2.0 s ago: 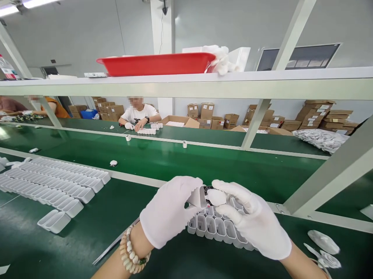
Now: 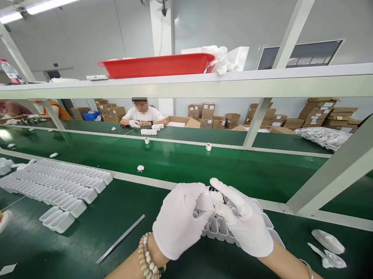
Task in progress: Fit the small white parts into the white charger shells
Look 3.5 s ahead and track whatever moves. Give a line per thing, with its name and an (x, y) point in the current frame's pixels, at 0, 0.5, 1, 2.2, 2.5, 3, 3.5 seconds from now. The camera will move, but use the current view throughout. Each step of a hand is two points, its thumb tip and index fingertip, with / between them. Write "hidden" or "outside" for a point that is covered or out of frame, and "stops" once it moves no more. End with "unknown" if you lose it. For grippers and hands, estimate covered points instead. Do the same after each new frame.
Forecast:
white charger shell: (203, 201) (202, 201) (205, 205) (212, 214) (215, 222) (215, 227) (211, 224)
small white part with circuit board: (215, 198) (211, 194) (214, 204) (218, 211) (220, 225) (220, 225) (217, 227)
left hand: (204, 205)/(204, 189) (197, 205)/(204, 189) (199, 209)/(208, 191) (216, 218)/(218, 206) (215, 223)/(222, 212) (218, 234)/(222, 216) (216, 247)/(221, 214)
right hand: (215, 202)/(208, 183) (204, 213)/(210, 174) (208, 219)/(212, 179) (205, 214)/(193, 187) (210, 219)/(190, 194) (210, 234)/(190, 204) (210, 226)/(188, 202)

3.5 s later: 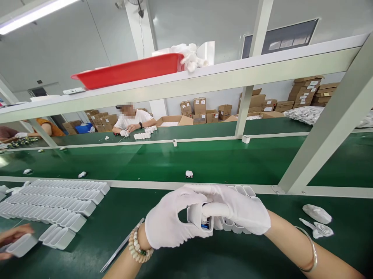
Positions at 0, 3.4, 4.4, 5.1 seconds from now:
white charger shell: (200, 216) (325, 180) stops
small white part with circuit board: (189, 174) (207, 207) (204, 209) (204, 199)
left hand: (208, 237)/(209, 205) (181, 211)/(199, 201) (184, 215)/(200, 211) (196, 209)/(198, 193)
right hand: (197, 218)/(177, 199) (208, 219)/(198, 201) (205, 218)/(197, 190) (201, 203)/(197, 199)

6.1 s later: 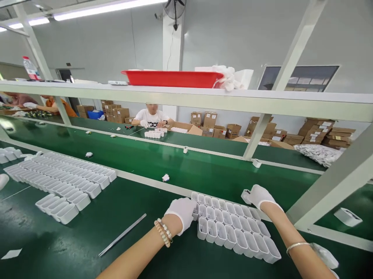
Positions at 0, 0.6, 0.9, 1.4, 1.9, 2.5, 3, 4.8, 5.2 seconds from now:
white charger shell: (250, 196) (257, 203) (257, 203) (257, 203) (257, 203) (257, 203) (257, 203) hidden hidden
white charger shell: hidden hidden (191, 191) (187, 189) (196, 205) (197, 207) (200, 211) (221, 187) (217, 186)
small white part with circuit board: (166, 177) (161, 183) (166, 186) hidden (231, 208) (222, 210) (224, 213) hidden hidden
left hand: (189, 224)/(193, 215) (192, 215)/(192, 212) (190, 200)/(190, 196) (187, 200)/(187, 184) (188, 213)/(201, 197) (185, 206)/(203, 207) (188, 215)/(205, 210) (194, 205)/(192, 192) (199, 211)/(197, 199)

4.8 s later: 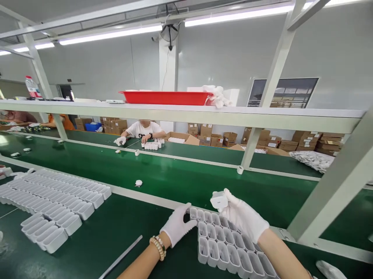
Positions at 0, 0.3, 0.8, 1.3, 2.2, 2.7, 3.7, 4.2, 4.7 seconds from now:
white charger shell: (219, 201) (216, 200) hidden hidden (238, 197) stops
white charger shell: hidden hidden (194, 218) (195, 216) (207, 215) (208, 219) (206, 220) (213, 231) (216, 234)
small white part with circuit board: (139, 183) (139, 183) (139, 183) (154, 186) (235, 210) (233, 213) (229, 212) (232, 222) (235, 222)
left hand: (193, 222)/(190, 207) (198, 228)/(196, 215) (201, 232)/(195, 217) (202, 231)/(197, 219) (203, 223)/(214, 204) (199, 223)/(216, 211) (207, 229)/(211, 208) (214, 231)/(225, 225) (219, 234)/(225, 240)
right hand: (222, 193)/(217, 194) (210, 198)/(213, 187) (175, 188)/(175, 183) (160, 186)/(161, 185) (225, 228)/(221, 206) (225, 235)/(219, 211) (219, 232)/(218, 226) (219, 247)/(220, 229) (219, 258)/(220, 202)

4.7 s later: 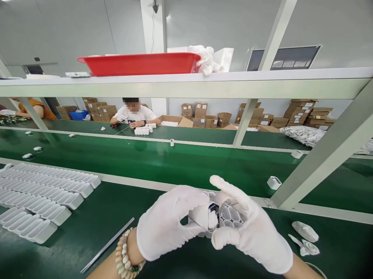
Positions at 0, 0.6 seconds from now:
white charger shell: (202, 216) (208, 221)
left hand: (205, 216)/(211, 221) (221, 244)/(217, 216)
right hand: (206, 236)/(209, 183) (204, 238)/(190, 193)

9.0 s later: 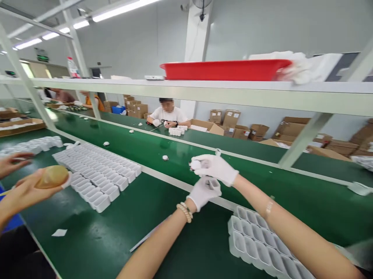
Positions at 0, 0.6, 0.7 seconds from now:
white charger shell: (213, 184) (252, 217) (253, 217)
small white part with circuit board: (195, 165) (285, 226) (284, 226)
left hand: (213, 177)/(212, 175) (245, 223)/(264, 206) (245, 224)/(264, 207)
right hand: (193, 173)/(192, 164) (293, 240)/(284, 218) (292, 239)/(283, 219)

